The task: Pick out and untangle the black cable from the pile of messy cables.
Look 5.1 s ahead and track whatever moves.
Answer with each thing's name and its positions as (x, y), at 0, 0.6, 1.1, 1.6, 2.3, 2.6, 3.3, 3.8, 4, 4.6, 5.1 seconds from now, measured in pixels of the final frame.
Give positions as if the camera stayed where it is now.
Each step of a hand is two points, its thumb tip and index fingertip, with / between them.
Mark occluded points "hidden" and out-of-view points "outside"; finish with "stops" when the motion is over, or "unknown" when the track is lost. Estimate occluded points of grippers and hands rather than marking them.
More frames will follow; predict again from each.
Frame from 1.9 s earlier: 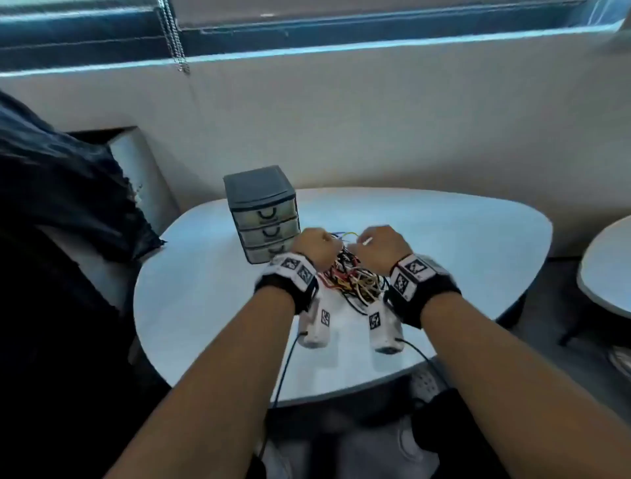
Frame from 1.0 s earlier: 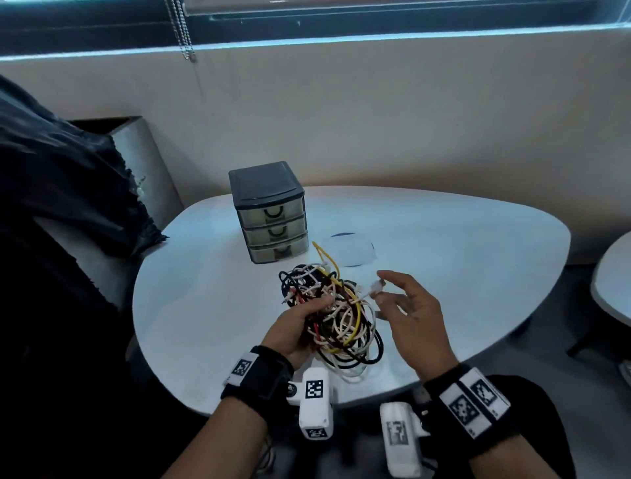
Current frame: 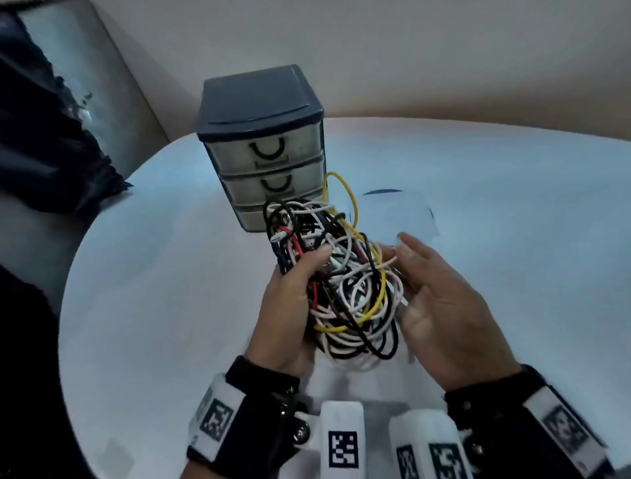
tangled bundle of multicolored cables: (337, 281) (322, 281) (334, 290) (310, 264) (313, 298) (334, 305) (352, 308) (352, 309) (354, 307) (374, 276) (372, 284)
left hand: (333, 253)/(342, 248) (343, 270)/(339, 261) (329, 264)/(350, 260) (322, 272)/(321, 244) (291, 281)/(324, 262) (307, 294)/(348, 286) (329, 309)/(344, 323) (340, 317)/(347, 307) (346, 320)/(346, 308) (390, 321)/(380, 230) (372, 314)/(351, 252)
right hand: (403, 255)/(394, 234) (407, 239)/(415, 248) (444, 257)/(444, 256) (404, 265)/(413, 275) (423, 241)/(414, 236) (392, 268)/(392, 258) (396, 273)/(395, 289) (394, 271)/(400, 289) (398, 265)/(402, 252) (409, 252)/(402, 267) (470, 231)/(459, 243)

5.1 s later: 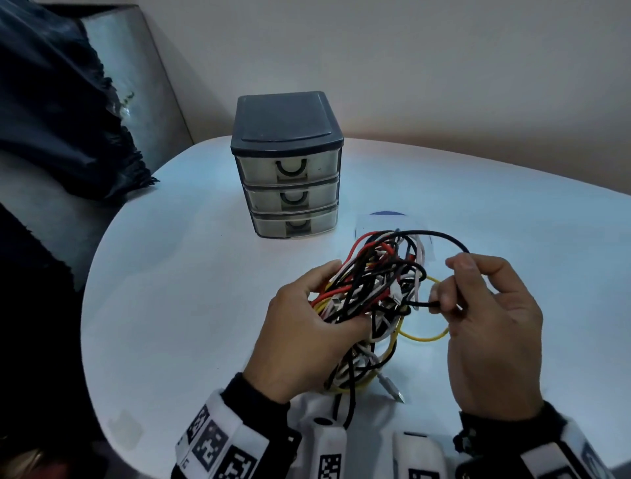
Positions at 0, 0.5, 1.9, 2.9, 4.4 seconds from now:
tangled bundle of multicolored cables: (373, 296) (371, 276) (371, 296) (346, 314) (360, 256)
black cable: (456, 244) (443, 237) (435, 261) (435, 285) hidden
left hand: (370, 322)/(356, 267) (386, 321)/(365, 237) (380, 309)/(346, 266) (358, 318)/(348, 315) (372, 306)/(331, 225)
right hand: (461, 261)/(450, 270) (397, 281)/(398, 285) (426, 258)/(416, 297) (438, 275)/(440, 264) (383, 298)/(371, 301)

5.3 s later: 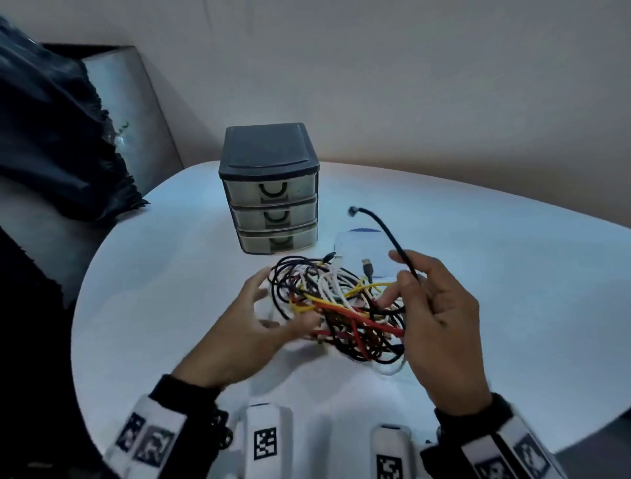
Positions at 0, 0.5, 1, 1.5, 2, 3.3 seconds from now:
tangled bundle of multicolored cables: (340, 308) (336, 300) (277, 261) (294, 264) (297, 267) (289, 305)
black cable: (394, 245) (365, 268) (392, 287) (401, 313) (384, 310) (357, 433)
left hand: (329, 314)/(282, 256) (342, 316)/(339, 322) (300, 291)/(296, 262) (326, 315)/(323, 285) (319, 311)/(321, 285) (277, 288)/(285, 282)
right hand: (406, 272)/(389, 257) (372, 284)/(359, 285) (374, 293)/(382, 303) (332, 315)/(331, 318) (333, 309)/(330, 297) (366, 301)/(362, 274)

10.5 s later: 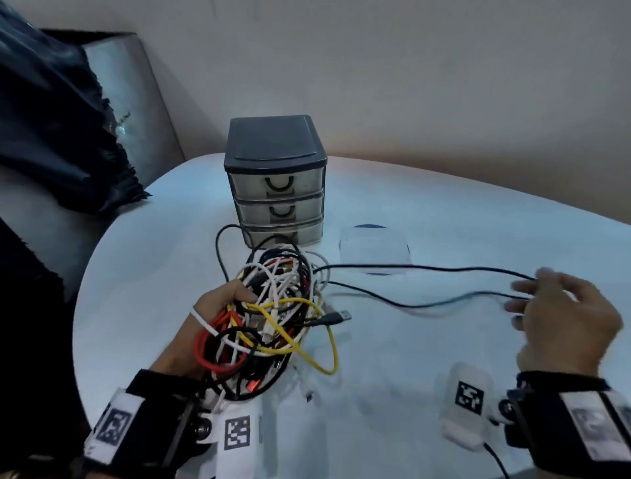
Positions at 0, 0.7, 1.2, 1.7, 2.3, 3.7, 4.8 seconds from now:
tangled bundle of multicolored cables: (266, 316) (295, 350) (278, 320) (264, 296) (279, 295) (254, 260) (247, 256)
black cable: (463, 270) (462, 264) (485, 267) (513, 271) (497, 273) (417, 237) (383, 257)
left hand: (257, 303)/(252, 314) (299, 332)/(291, 351) unknown
right hand: (543, 263)/(539, 264) (365, 310)/(374, 313) (428, 260)/(437, 237) (338, 301)/(334, 313) (318, 306)/(302, 309) (369, 276)/(363, 270) (326, 318)/(343, 341)

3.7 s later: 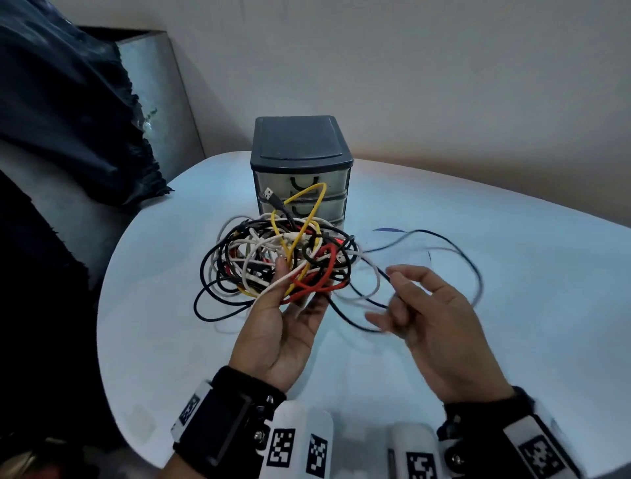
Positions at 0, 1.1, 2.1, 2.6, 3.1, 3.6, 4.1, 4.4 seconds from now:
tangled bundle of multicolored cables: (279, 259) (272, 254) (257, 255) (224, 257) (276, 257) (266, 277) (302, 270) (292, 265)
black cable: (449, 244) (412, 262) (450, 270) (451, 257) (525, 308) (505, 297) (541, 299) (542, 311)
left hand: (296, 262)/(302, 251) (288, 256)/(296, 242) (279, 253)/(285, 238) (247, 246)/(248, 233) (284, 252)/(303, 253) (249, 248)/(288, 260) (293, 262)/(320, 260) (286, 264)/(306, 245)
right hand: (396, 281)/(389, 275) (351, 321)/(367, 346) (399, 295)/(404, 319) (494, 293)/(497, 264) (362, 285)/(357, 314) (325, 383)/(328, 404) (386, 293)/(389, 257) (393, 294)/(388, 309)

